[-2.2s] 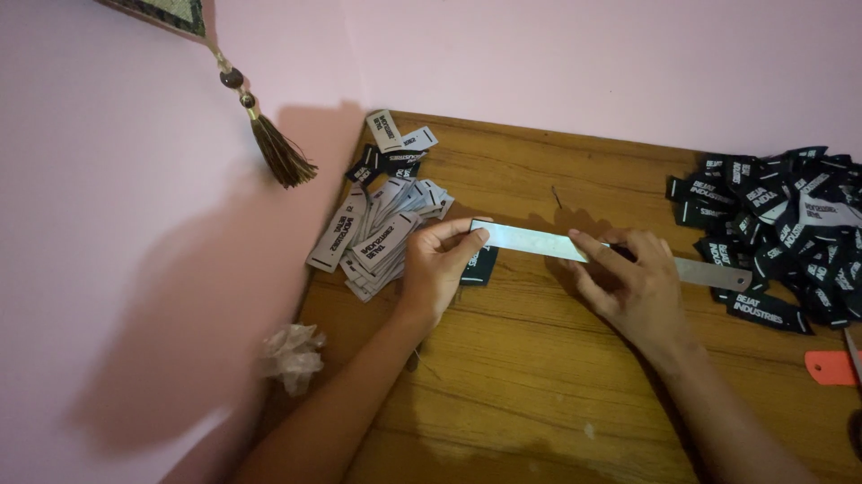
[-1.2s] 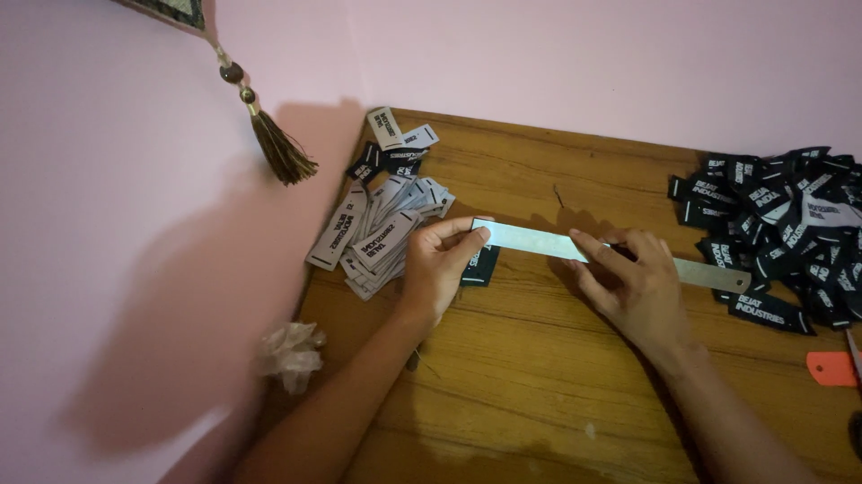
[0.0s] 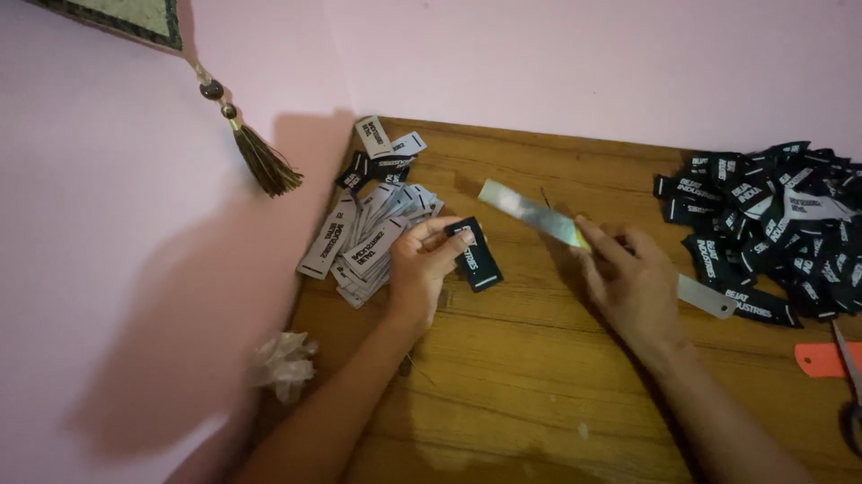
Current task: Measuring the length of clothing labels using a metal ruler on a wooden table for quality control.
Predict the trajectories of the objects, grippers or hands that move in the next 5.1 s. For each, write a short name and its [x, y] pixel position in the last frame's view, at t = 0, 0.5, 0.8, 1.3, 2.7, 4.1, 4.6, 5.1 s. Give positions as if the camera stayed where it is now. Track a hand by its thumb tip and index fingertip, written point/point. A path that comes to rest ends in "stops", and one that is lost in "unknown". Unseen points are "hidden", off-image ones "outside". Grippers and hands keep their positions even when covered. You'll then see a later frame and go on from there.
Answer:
metal ruler: [603, 247] [590, 259] [586, 259] [584, 261] [619, 275] [625, 272] stops
black clothing label: [474, 254] [471, 228] [486, 245] [485, 242] [519, 261] [525, 266] stops
left hand: [477, 231]/[468, 220] [422, 213]/[447, 208] [475, 242]/[474, 227] [472, 238]/[473, 223] [500, 257]/[514, 239] [510, 261]/[514, 247] [508, 259]/[513, 251] [509, 258]/[515, 256]
right hand: [577, 252]/[575, 224] [562, 260]/[557, 237] [559, 264]/[549, 242] [557, 266]/[548, 244] [559, 271]/[554, 240] [554, 263]/[557, 262] [553, 265]/[565, 262] [552, 264]/[570, 264]

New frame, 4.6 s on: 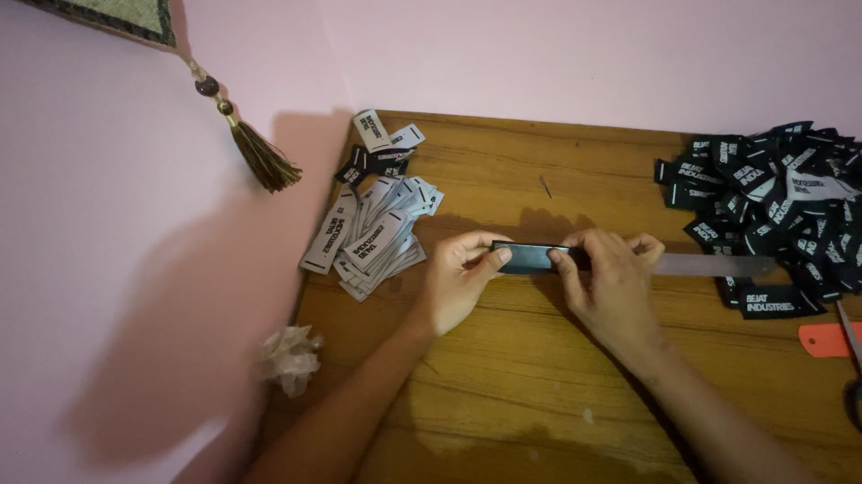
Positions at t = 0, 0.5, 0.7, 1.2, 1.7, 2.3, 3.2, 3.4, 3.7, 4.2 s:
metal ruler: [633, 262] [629, 266] [629, 266] [633, 267] [656, 285] [682, 311] [580, 257] [580, 262] [586, 262] [583, 236]
black clothing label: [529, 258] [532, 260] [532, 259] [530, 258] [537, 249] [555, 274] [799, 186] [792, 179] hidden hidden
left hand: [509, 251]/[514, 242] [510, 249]/[516, 247] [508, 247]/[516, 247] [502, 245]/[511, 245] [520, 256]/[525, 240] [517, 260]/[531, 249] [444, 227]/[459, 226] [446, 229]/[459, 228] [451, 226]/[463, 227] [443, 221]/[453, 219]
right hand: [554, 255]/[566, 251] [553, 254]/[571, 253] [551, 255]/[570, 254] [552, 255]/[568, 252] [565, 279]/[556, 248] [582, 302]/[598, 298] [815, 199]/[816, 179] [816, 195]/[849, 135] [698, 260]/[721, 192] outside

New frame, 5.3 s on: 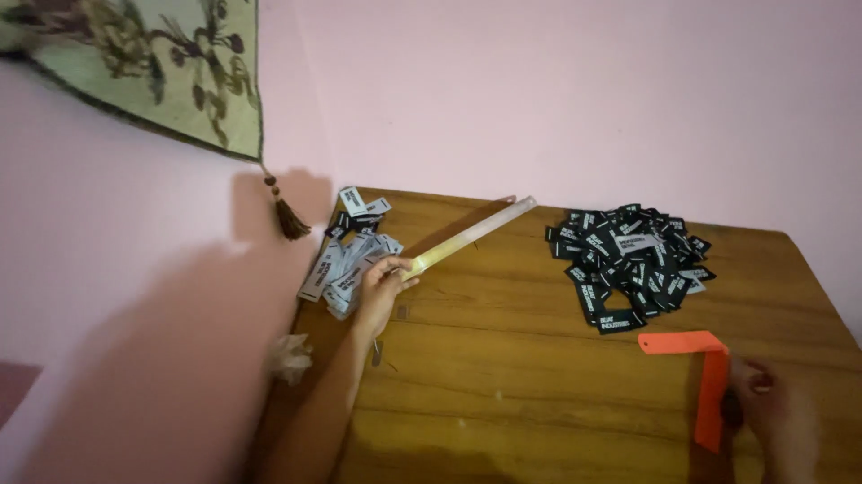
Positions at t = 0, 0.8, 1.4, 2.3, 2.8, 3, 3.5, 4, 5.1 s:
metal ruler: [469, 235] [474, 243] [485, 251] [515, 229] [514, 229] [514, 228] [514, 228] [515, 226] [534, 215]
black-handled scissors: [731, 397] [736, 370] stops
white clothing label: hidden hidden hidden hidden hidden hidden hidden [394, 218] [446, 206]
left hand: [406, 268]/[411, 270] [419, 277]/[428, 263] [415, 280]/[437, 272] [382, 288]/[370, 261] [386, 298]/[375, 275] [377, 292]/[372, 272] [358, 268]/[359, 257] [408, 232]/[387, 203] [452, 207]/[419, 174]
right hand: [733, 362]/[740, 363] [582, 338]/[595, 306] [501, 242]/[479, 251] [515, 221]/[501, 217] [513, 220]/[501, 216] [513, 220]/[500, 216] [513, 221]/[501, 217] [513, 220]/[501, 216] [542, 208]/[528, 199]

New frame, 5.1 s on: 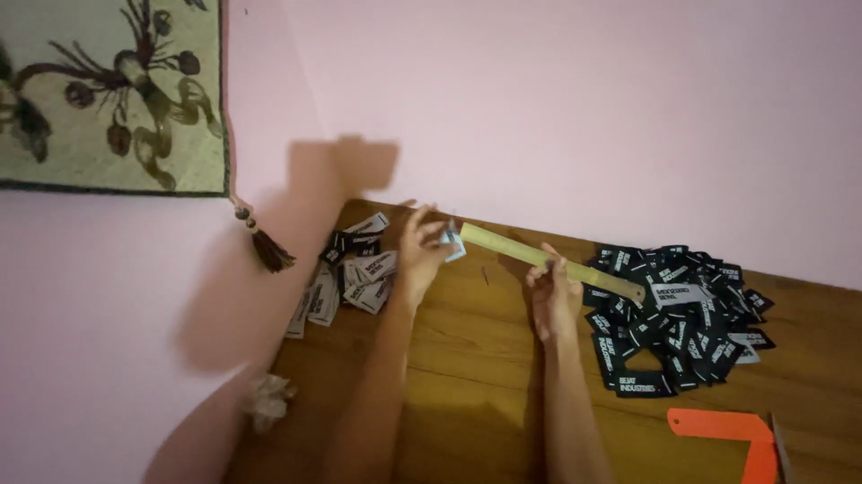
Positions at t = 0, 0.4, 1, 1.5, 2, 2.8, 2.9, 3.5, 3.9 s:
metal ruler: [552, 262] [560, 264] [561, 260] [567, 255] [570, 256] [561, 256] stops
white clothing label: [451, 243] [467, 258] [461, 258] [463, 258] stops
left hand: [458, 247]/[425, 205] [467, 277]/[447, 237] [461, 262]/[445, 240] [461, 250]/[457, 249] [472, 252]/[466, 243] [474, 251]/[474, 246] [472, 250]/[472, 244] [478, 246]/[477, 236] [477, 250]/[477, 246]
right hand: [562, 257]/[548, 242] [560, 265]/[557, 274] [561, 255]/[555, 266] [571, 250]/[566, 266] [559, 251]/[552, 254] [500, 262]/[509, 256] [499, 261]/[507, 254] [500, 260]/[506, 257] [502, 257]/[504, 261]

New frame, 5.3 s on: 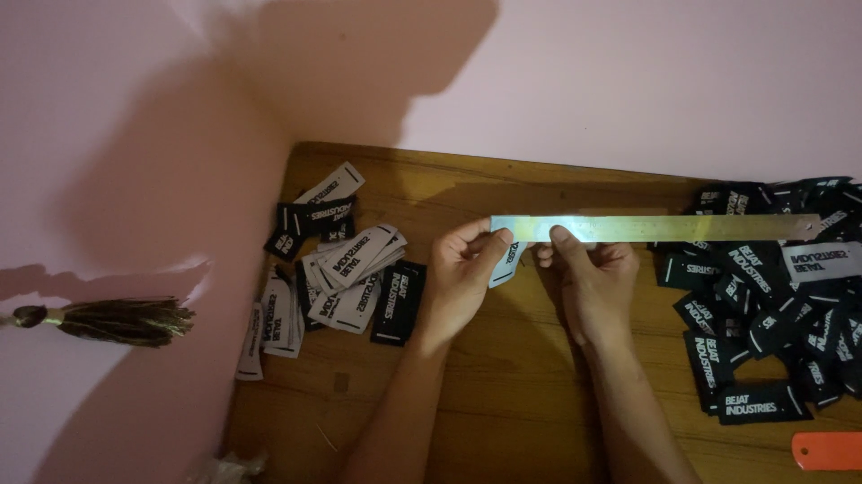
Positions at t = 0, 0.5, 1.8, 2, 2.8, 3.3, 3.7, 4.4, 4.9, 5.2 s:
white clothing label: [505, 251] [505, 251] [509, 255] [514, 240] [524, 229] [529, 232] stops
left hand: [508, 238]/[513, 227] [512, 237]/[516, 226] [511, 238]/[512, 220] [509, 233]/[500, 208] [507, 231]/[509, 213] [506, 231]/[509, 209] stops
right hand: [546, 233]/[550, 235] [547, 234]/[552, 237] [549, 231]/[558, 230] [543, 228]/[552, 211] [545, 236]/[560, 219] [560, 226]/[568, 209] [555, 229]/[572, 207] [567, 227]/[589, 207] [564, 228]/[583, 212] [563, 228]/[584, 213]

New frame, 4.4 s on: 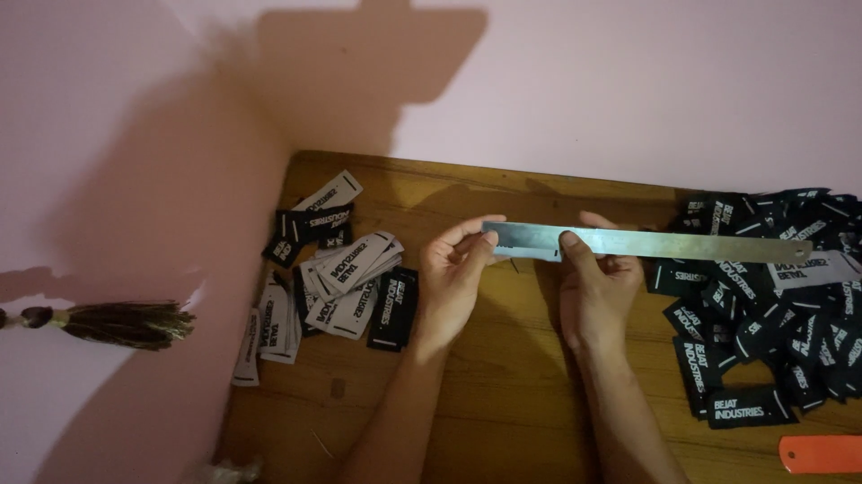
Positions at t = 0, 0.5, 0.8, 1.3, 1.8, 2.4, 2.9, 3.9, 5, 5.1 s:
white clothing label: [523, 243] [522, 243] [522, 243] [522, 244] [521, 243] [520, 243] [519, 243] [494, 255] stops
right hand: [560, 235]/[581, 215] [557, 235]/[575, 220] [556, 236]/[577, 221] [556, 237]/[576, 220] [557, 236]/[576, 220] [559, 236]/[584, 210] [552, 238]/[576, 214] [546, 240]/[563, 220] stops

